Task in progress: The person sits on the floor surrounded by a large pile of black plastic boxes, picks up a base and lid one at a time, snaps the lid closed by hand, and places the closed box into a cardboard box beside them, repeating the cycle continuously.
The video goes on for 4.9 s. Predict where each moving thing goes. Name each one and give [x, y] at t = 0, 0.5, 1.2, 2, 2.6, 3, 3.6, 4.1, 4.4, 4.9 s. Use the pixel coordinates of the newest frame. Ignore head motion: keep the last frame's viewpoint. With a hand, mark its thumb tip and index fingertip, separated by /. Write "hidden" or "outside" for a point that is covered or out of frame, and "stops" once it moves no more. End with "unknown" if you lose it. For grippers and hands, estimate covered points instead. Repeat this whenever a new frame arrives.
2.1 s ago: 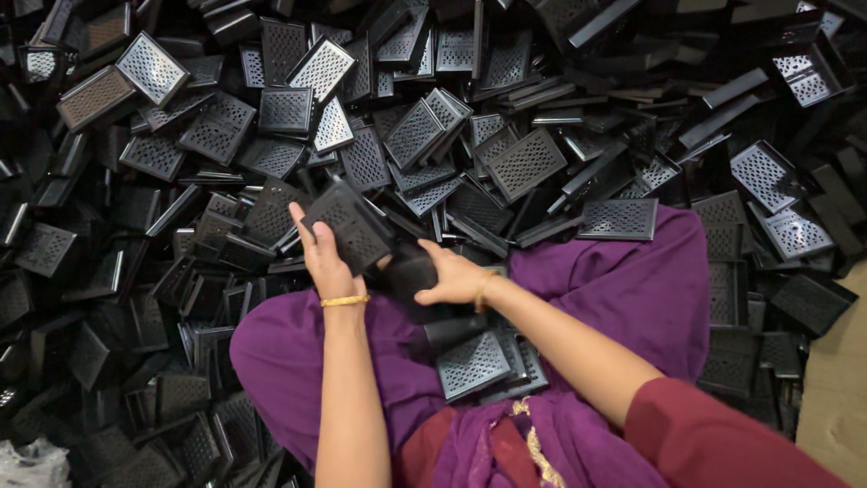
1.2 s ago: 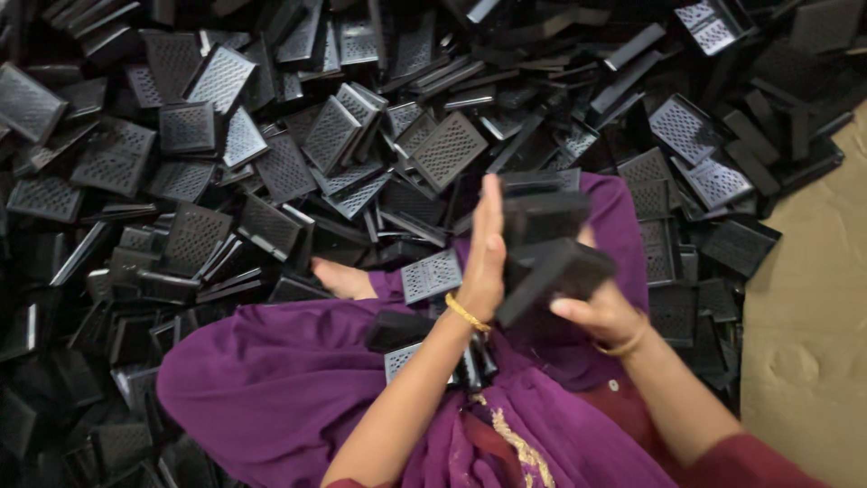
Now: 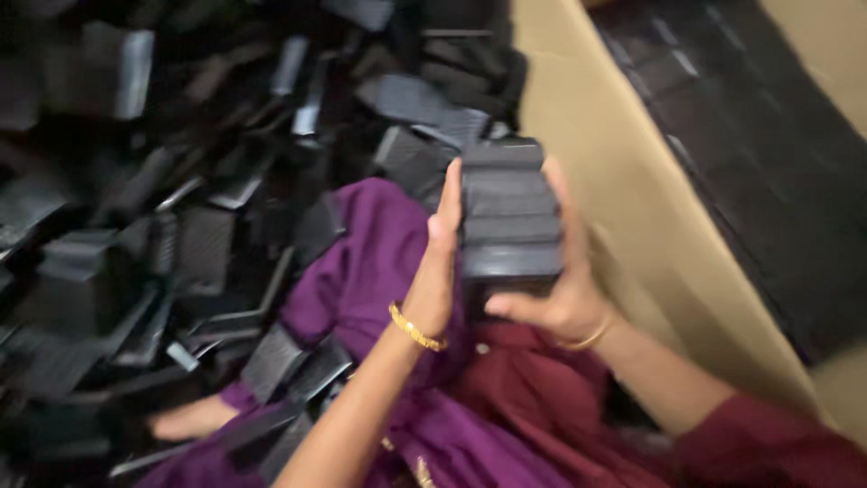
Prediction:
stack of black plastic boxes: [509, 224] [784, 51] [737, 5] [721, 15] [737, 7] hidden hidden hidden hidden hidden
stack of black plastic boxes: hidden hidden hidden hidden hidden hidden [343, 366] [285, 385] [291, 352] [245, 366]
small stack of black plastic boxes: hidden hidden hidden hidden hidden hidden hidden [341, 377] [351, 372] [353, 403]
left hand: [439, 219]/[461, 162] [725, 185]/[705, 169] [703, 219]/[669, 218] [709, 215]/[669, 219] [708, 200]/[683, 197] [433, 258]/[443, 225] [354, 404]/[322, 345] [280, 412]/[275, 362] [290, 365]/[276, 339] [237, 373]/[212, 347]
right hand: [501, 307]/[556, 170] [852, 4]/[794, 11] outside outside/[810, 1] [667, 26]/outside [605, 139]/[614, 97] [337, 305]/[312, 279] [349, 387]/[320, 335] [361, 368]/[349, 340] [366, 399]/[334, 360]

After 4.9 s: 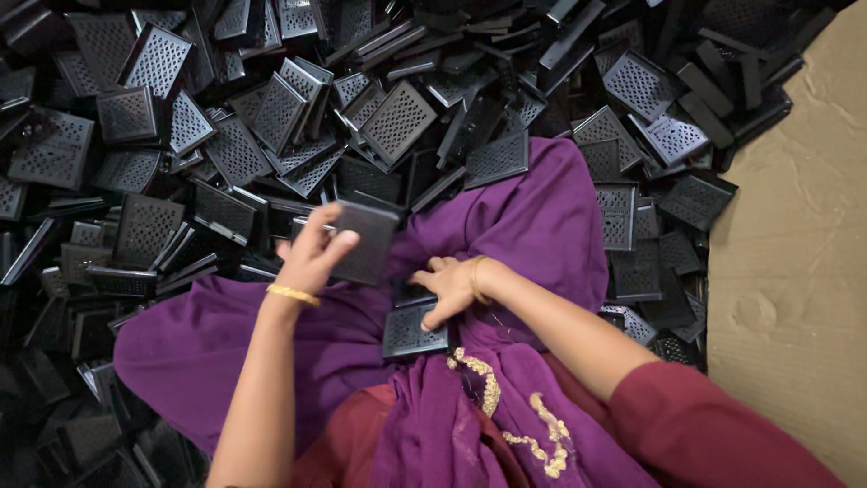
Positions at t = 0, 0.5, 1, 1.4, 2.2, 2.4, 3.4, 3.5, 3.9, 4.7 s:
stack of black plastic boxes: [360, 243] [328, 257] [323, 256] [323, 259] [331, 254] [349, 264] [563, 265] [566, 273] [559, 276] [628, 265]
small stack of black plastic boxes: [416, 325] [406, 312] [416, 313] [420, 345] [428, 356] [445, 317] hidden hidden hidden hidden
left hand: [354, 244]/[344, 212] [309, 252]/[312, 236] [302, 249]/[303, 229] [305, 251]/[302, 232] [312, 248]/[314, 232] [333, 253]/[336, 241] [518, 237]/[535, 177] [523, 246]/[544, 185] [515, 249]/[536, 196] [568, 222]/[591, 204]
right hand: [432, 329]/[416, 282] [427, 338]/[393, 271] [407, 308]/[418, 294] [419, 351]/[426, 339] [432, 375]/[399, 329] [449, 331]/[419, 278] [529, 332]/[615, 230] [520, 334]/[610, 239] [516, 325]/[581, 246] [583, 323]/[676, 233]

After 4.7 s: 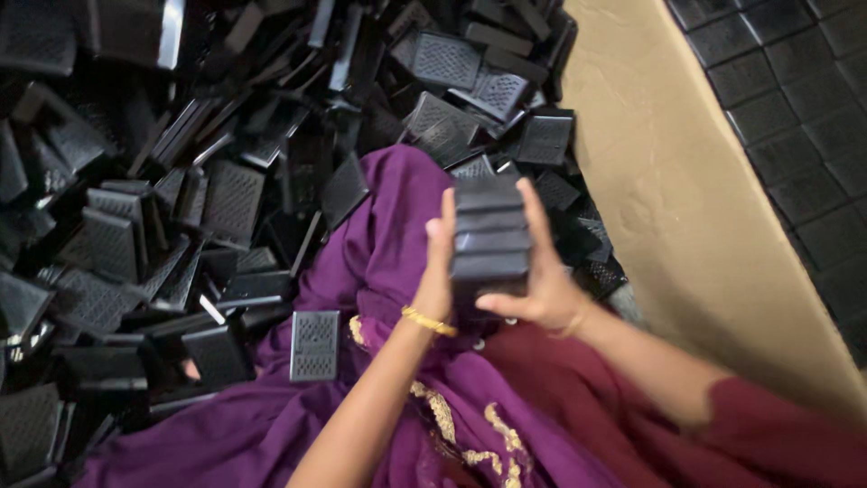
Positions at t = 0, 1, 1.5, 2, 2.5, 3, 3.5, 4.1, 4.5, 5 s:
stack of black plastic boxes: [490, 241] [815, 29] [818, 18] [820, 8] outside hidden hidden hidden hidden hidden
black perforated plastic box: hidden hidden hidden hidden hidden hidden hidden [207, 315] [144, 382] [179, 370]
left hand: [434, 219]/[458, 186] [763, 205]/[725, 205] [767, 212]/[728, 216] [773, 207]/[734, 208] [766, 186]/[747, 184] [386, 196]/[391, 170] [308, 321]/[291, 283] [236, 314]/[223, 301] [134, 379]/[103, 384] [172, 376]/[117, 363]
right hand: [487, 305]/[531, 184] outside/[860, 1] unknown

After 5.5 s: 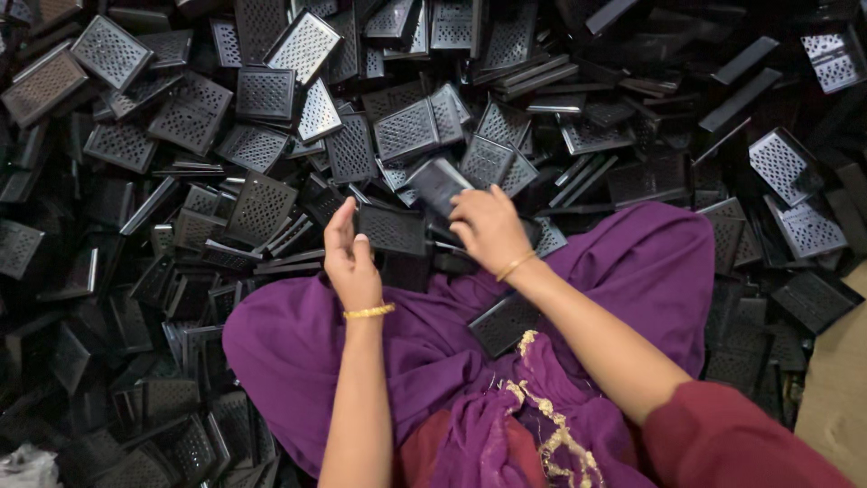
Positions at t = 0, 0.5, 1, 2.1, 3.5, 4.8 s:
black perforated plastic box: [390, 230] [337, 257] [343, 256] [448, 262] [496, 352] hidden
black perforated plastic lid: hidden [397, 262] [394, 236] [469, 263] hidden hidden
black perforated plastic box half: [442, 188] [504, 226] [504, 226] [504, 226] [504, 226] hidden
black perforated plastic box: hidden hidden hidden hidden [393, 246] [522, 362]
left hand: [360, 236]/[346, 203] [284, 246]/[310, 209] [275, 257]/[308, 211] [459, 294]/[450, 225] [366, 231]/[374, 207] [532, 381]/[531, 341]
right hand: [452, 226]/[454, 210] [404, 248]/[400, 221] [398, 247]/[393, 231] [460, 295]/[462, 229] [447, 277]/[445, 248] [534, 205]/[524, 171]

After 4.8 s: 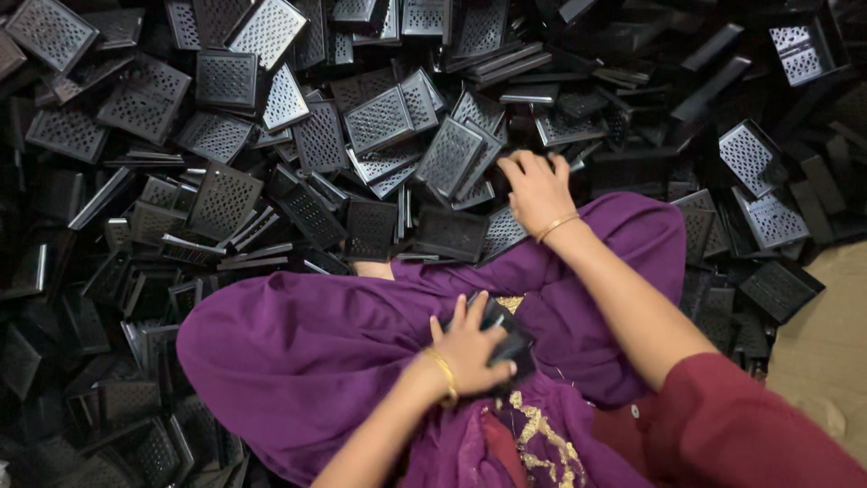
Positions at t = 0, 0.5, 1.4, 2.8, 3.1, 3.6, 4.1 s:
black perforated plastic box: [499, 355] [492, 376] stops
black perforated plastic box: hidden [446, 199] [430, 264] [456, 257] [469, 274] [456, 302] [456, 302]
black perforated plastic box: hidden hidden hidden hidden hidden [474, 231] [454, 250]
left hand: [509, 374]/[508, 334] [421, 246]/[421, 217] [382, 255]/[411, 215] [413, 236]/[424, 218] [418, 241]/[437, 234] [450, 264]/[449, 254] [416, 250]/[417, 224]
right hand: [512, 197]/[501, 162] [492, 234]/[492, 218] [446, 274]/[457, 243] [473, 280]/[471, 243] [493, 305]/[488, 265] [516, 229]/[513, 208] [496, 197]/[501, 185]

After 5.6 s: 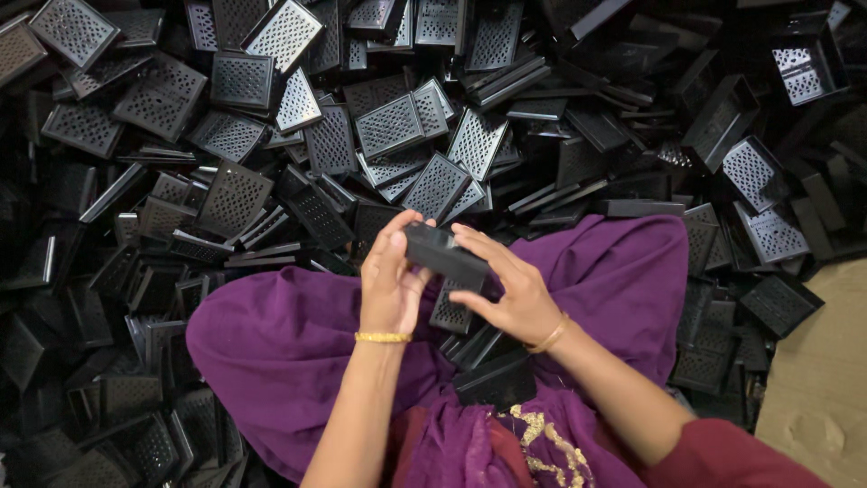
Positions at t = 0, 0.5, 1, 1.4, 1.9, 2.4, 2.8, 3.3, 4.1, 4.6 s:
black perforated plastic box: [446, 256] [463, 259] [430, 339] [444, 334] [435, 304] stops
black perforated plastic box: hidden hidden hidden hidden [509, 116] [388, 253] [407, 246] [432, 249] [428, 245] [446, 360]
black perforated plastic lid: hidden hidden hidden [438, 189] [438, 189] [432, 198] [443, 210] [458, 251] hidden hidden
left hand: [406, 241]/[417, 218] [421, 241]/[427, 225] [402, 230]/[422, 229] [466, 307]/[464, 298] [447, 251]/[427, 204] [338, 225]/[375, 202] [394, 251]/[382, 196] [425, 279]/[414, 207] [385, 231]/[399, 221] [385, 220]/[407, 217]
right hand: [461, 294]/[463, 236] [473, 282]/[471, 241] [508, 240]/[502, 218] [538, 164]/[548, 145] [516, 137]/[542, 119] [451, 217]/[415, 186] [454, 243]/[457, 175] [464, 293]/[451, 224] [458, 265]/[448, 229] [494, 280]/[482, 254]

